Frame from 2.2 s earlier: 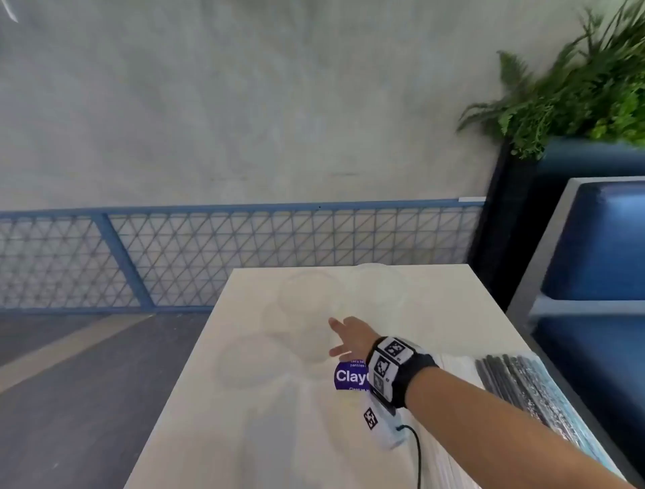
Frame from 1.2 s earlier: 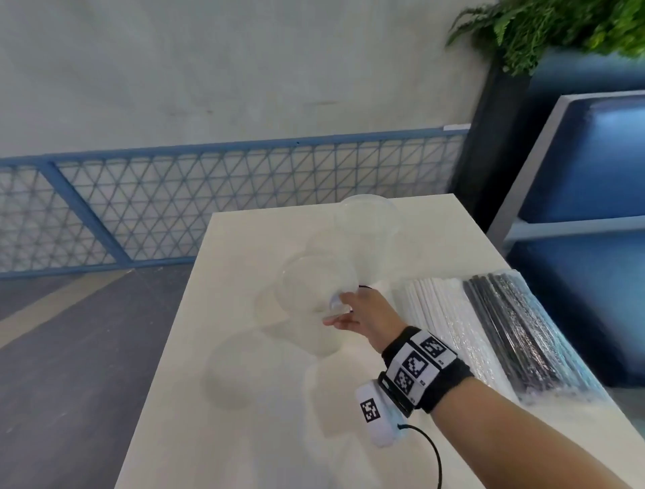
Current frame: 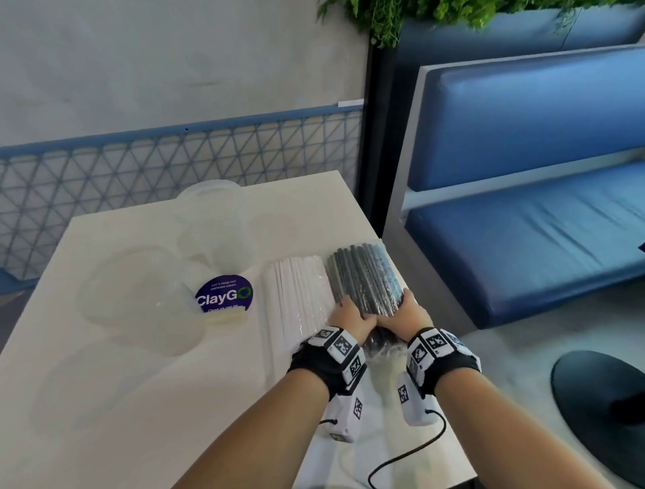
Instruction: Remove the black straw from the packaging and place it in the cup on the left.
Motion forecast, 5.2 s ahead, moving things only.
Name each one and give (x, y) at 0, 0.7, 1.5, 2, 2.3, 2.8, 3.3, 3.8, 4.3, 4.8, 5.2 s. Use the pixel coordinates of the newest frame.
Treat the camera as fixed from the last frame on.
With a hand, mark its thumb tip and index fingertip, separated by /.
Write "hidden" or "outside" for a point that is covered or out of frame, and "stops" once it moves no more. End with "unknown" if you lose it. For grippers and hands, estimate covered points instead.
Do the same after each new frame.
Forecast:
clear bag of black straws: (369, 297) (299, 269) (209, 393) (215, 384) (215, 382) (216, 385) (210, 391) (213, 391) (207, 383) (179, 387) (145, 396)
left hand: (369, 313)/(347, 299) (298, 294)/(265, 246) (195, 382)/(201, 334) (225, 360)/(205, 320) (224, 356)/(205, 319) (221, 359)/(202, 324) (225, 360)/(209, 324) (223, 373)/(213, 336) (209, 373)/(197, 339) (193, 380)/(175, 336) (161, 395)/(145, 331)
right hand: (367, 316)/(402, 294) (295, 302)/(319, 248) (223, 367)/(230, 343) (248, 312)/(246, 317) (250, 307)/(246, 312) (248, 328)/(271, 285) (207, 325)/(215, 326) (228, 256)/(237, 250) (257, 209)/(241, 192) (192, 269)/(179, 235) (155, 324)/(125, 310)

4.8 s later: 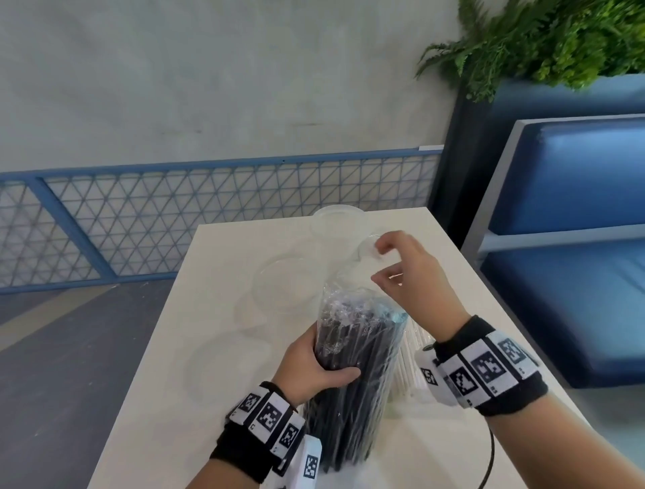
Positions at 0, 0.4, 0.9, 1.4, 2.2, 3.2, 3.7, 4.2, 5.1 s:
clear bag of black straws: (355, 373) (327, 376) (336, 382) (335, 381) (330, 373) (312, 364) (310, 366) (308, 366) (290, 365)
small bunch of wrapped black straws: hidden hidden hidden (348, 283) (341, 272) (333, 265) (329, 273) (334, 265) (314, 251)
left hand: (359, 371)/(344, 330) (336, 378)/(326, 321) (349, 377)/(336, 332) (343, 373)/(330, 334) (337, 367)/(325, 326) (321, 362)/(312, 311) (317, 368)/(310, 313) (317, 364)/(310, 313) (292, 359)/(283, 324)
right hand: (376, 274)/(373, 244) (342, 315)/(316, 300) (336, 315)/(339, 320) (359, 252)/(351, 253) (351, 276)/(348, 269) (324, 291)/(323, 289) (306, 317)/(307, 292) (301, 299)/(304, 285) (279, 293)/(282, 282)

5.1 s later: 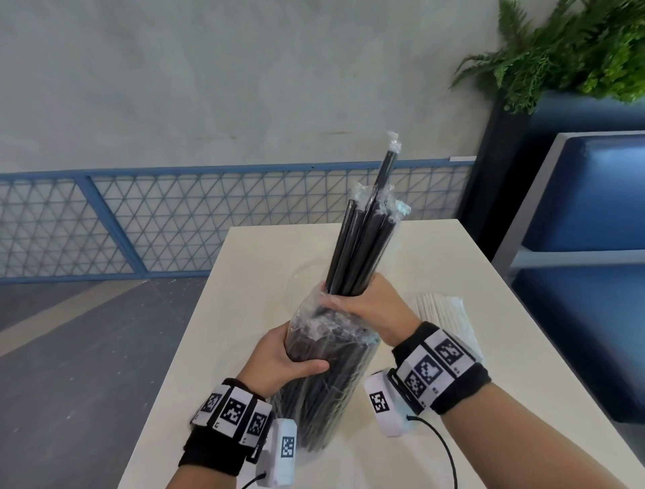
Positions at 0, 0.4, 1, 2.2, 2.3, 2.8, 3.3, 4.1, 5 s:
clear bag of black straws: (324, 371) (305, 364) (247, 349) (282, 332) (283, 333) (290, 344) (305, 348) (292, 367) (297, 383)
small bunch of wrapped black straws: (357, 260) (373, 218) (388, 202) (355, 285) stops
bunch of wrapped black straws: hidden hidden hidden hidden hidden hidden hidden (293, 294) (306, 265)
left hand: (326, 365)/(319, 330) (307, 361)/(299, 330) (248, 343)/(238, 325) (282, 340)/(269, 316) (283, 343)/(271, 317) (293, 368)/(284, 310) (302, 358)/(299, 341) (301, 354)/(294, 321) (298, 351)/(299, 338)
right hand: (318, 299)/(321, 288) (335, 239)/(333, 236) (358, 210)/(358, 213) (362, 269)/(396, 242) (362, 247)/(371, 227) (281, 355)/(272, 321) (279, 323)/(282, 310) (281, 302)/(291, 293) (311, 262)/(321, 258)

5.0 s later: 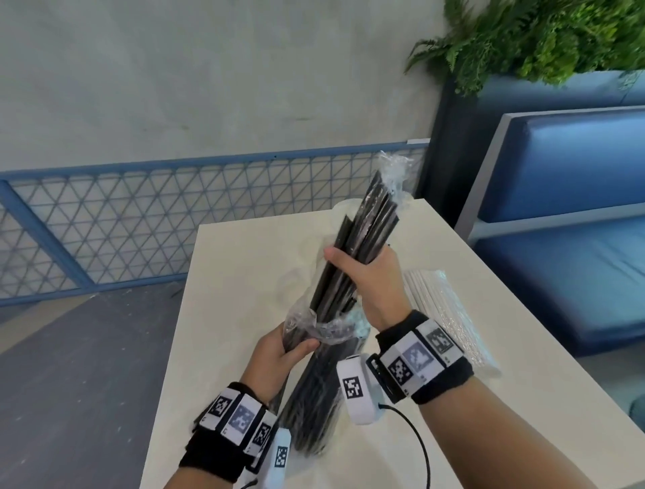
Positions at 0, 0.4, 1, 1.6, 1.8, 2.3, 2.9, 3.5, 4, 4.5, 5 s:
clear bag of black straws: (321, 373) (308, 359) (278, 345) (292, 325) (293, 325) (291, 332) (296, 330) (287, 326) (281, 323) stops
bunch of wrapped black straws: (355, 252) (340, 239) (416, 185) (356, 266) (362, 259) stops
left hand: (315, 341)/(315, 328) (310, 326)/(304, 314) (262, 320)/(260, 313) (282, 312)/(276, 303) (283, 313)/(276, 303) (308, 330)/(281, 287) (314, 325)/(292, 290) (305, 323)/(275, 283) (297, 321)/(270, 287) (298, 317)/(268, 285) (295, 326)/(279, 289)
right hand: (327, 250)/(334, 245) (297, 272)/(304, 267) (364, 202)/(369, 198) (339, 243)/(363, 224) (345, 236)/(372, 212) (299, 282)/(316, 255) (306, 299)/(303, 256) (307, 309)/(295, 271) (296, 302)/(295, 277) (306, 296)/(295, 280) (292, 306)/(289, 261)

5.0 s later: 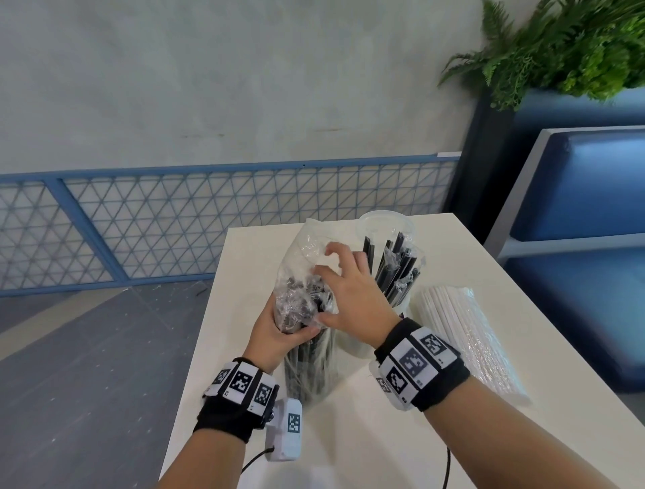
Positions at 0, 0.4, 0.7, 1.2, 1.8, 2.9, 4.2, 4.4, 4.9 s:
clear bag of black straws: (307, 328) (312, 330) (310, 332) (320, 336) (309, 336) (329, 345) (326, 343) (317, 347) (294, 327)
thick bunch of wrapped black straws: hidden hidden hidden hidden (351, 285) (365, 277) (376, 274) (383, 261) (435, 217)
left hand: (317, 334)/(303, 296) (326, 334)/(305, 290) (324, 328)/(303, 292) (329, 334)/(312, 298) (328, 343)/(310, 299) (344, 336)/(326, 298) (328, 337)/(318, 272) (331, 339)/(320, 308) (298, 314)/(286, 303)
right hand: (315, 313)/(315, 269) (319, 320)/(313, 282) (315, 314)/(310, 282) (335, 304)/(328, 279) (335, 257)/(347, 251) (329, 275)/(345, 264) (339, 269)/(345, 258) (345, 250)/(352, 238) (410, 188)/(422, 182)

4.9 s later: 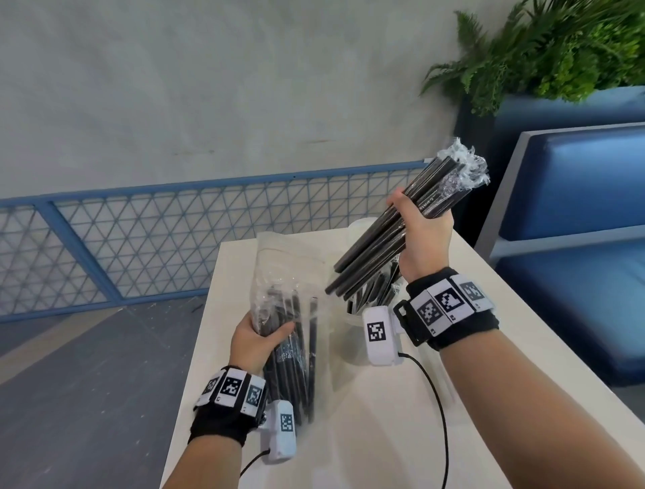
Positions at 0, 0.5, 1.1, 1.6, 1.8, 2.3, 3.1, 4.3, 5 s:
clear bag of black straws: (287, 338) (284, 326) (300, 318) (309, 317) (301, 329) (300, 335) (306, 345) (314, 351) (317, 340)
thick bunch of wrapped black straws: (403, 224) (394, 245) (358, 282) (364, 274) stops
left hand: (291, 324)/(278, 314) (285, 310)/(270, 303) (302, 304)/(288, 293) (309, 317)/(295, 295) (311, 321)/(292, 296) (307, 327)/(292, 305) (306, 367)/(312, 342) (289, 323)/(291, 327) (319, 342)/(313, 323)
right hand: (391, 195)/(403, 190) (370, 219)/(380, 213) (357, 250)/(348, 246) (350, 253)/(347, 242) (322, 276)/(322, 261) (328, 307)/(319, 287) (298, 343)/(296, 306) (288, 328)/(300, 324) (312, 284)/(318, 274)

